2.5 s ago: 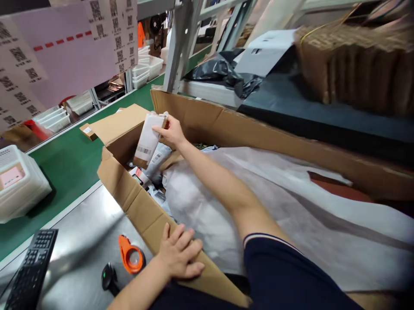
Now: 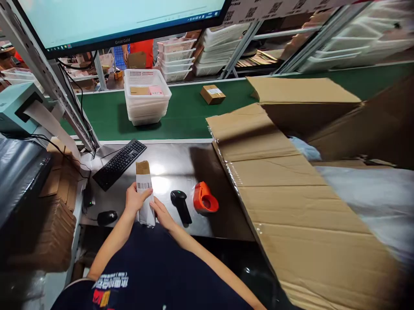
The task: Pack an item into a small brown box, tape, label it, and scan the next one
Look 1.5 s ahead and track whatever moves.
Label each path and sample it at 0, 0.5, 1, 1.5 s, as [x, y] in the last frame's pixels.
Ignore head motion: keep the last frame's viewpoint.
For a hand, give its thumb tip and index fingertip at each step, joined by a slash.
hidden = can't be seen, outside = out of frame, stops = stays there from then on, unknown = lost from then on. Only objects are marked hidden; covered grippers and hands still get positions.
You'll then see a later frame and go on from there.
left hand: [151, 189]/[145, 187] [151, 187]/[147, 187] [148, 195]/[145, 196] [146, 194]/[142, 197]
right hand: [150, 201]/[143, 200] [153, 190]/[152, 186] [153, 192]/[150, 191] [145, 185]/[147, 180]

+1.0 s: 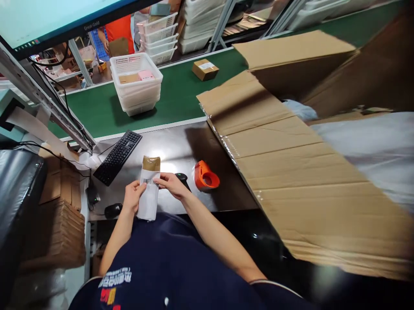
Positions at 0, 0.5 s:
right hand: [152, 180]/[150, 179] [144, 175]/[145, 170]

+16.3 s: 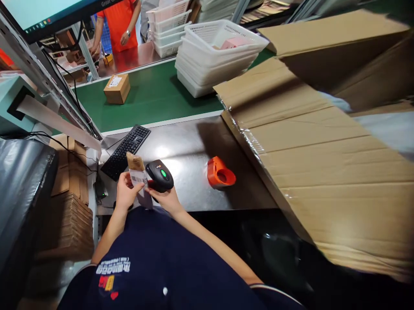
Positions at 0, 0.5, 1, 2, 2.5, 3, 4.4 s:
flat white packet with brown end: [139, 179] [138, 185] [138, 181] [138, 185] [130, 173] [129, 171] [130, 176]
black handheld barcode scanner: hidden [157, 175] [155, 172] [166, 179] [168, 196] [171, 203] [175, 185]
left hand: [145, 182]/[133, 174] [142, 180]/[138, 177] [137, 174]/[129, 169] [134, 172]/[129, 176] [124, 167]/[119, 176] [121, 168]/[117, 174] [119, 167]/[115, 173]

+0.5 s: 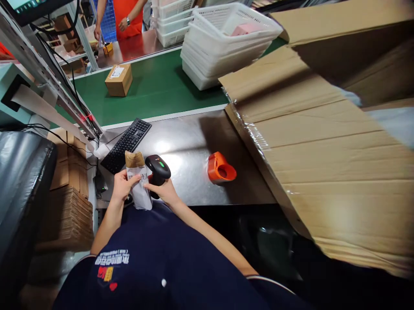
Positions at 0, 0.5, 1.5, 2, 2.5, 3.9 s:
flat white packet with brown end: [138, 180] [138, 176] [138, 179] [130, 168] [129, 165] [130, 171]
black handheld barcode scanner: [158, 170] [155, 167] [166, 174] [168, 191] [172, 198] [176, 179]
left hand: [142, 175]/[138, 172] [137, 169]/[129, 164] [134, 167]/[129, 171] [123, 161]/[119, 170] [121, 163]/[117, 169] [119, 162]/[115, 167]
right hand: [142, 184]/[148, 179] [141, 181]/[147, 174] [153, 178]/[158, 176] [162, 200]/[160, 188] [168, 209]/[169, 205] [172, 187]/[176, 183]

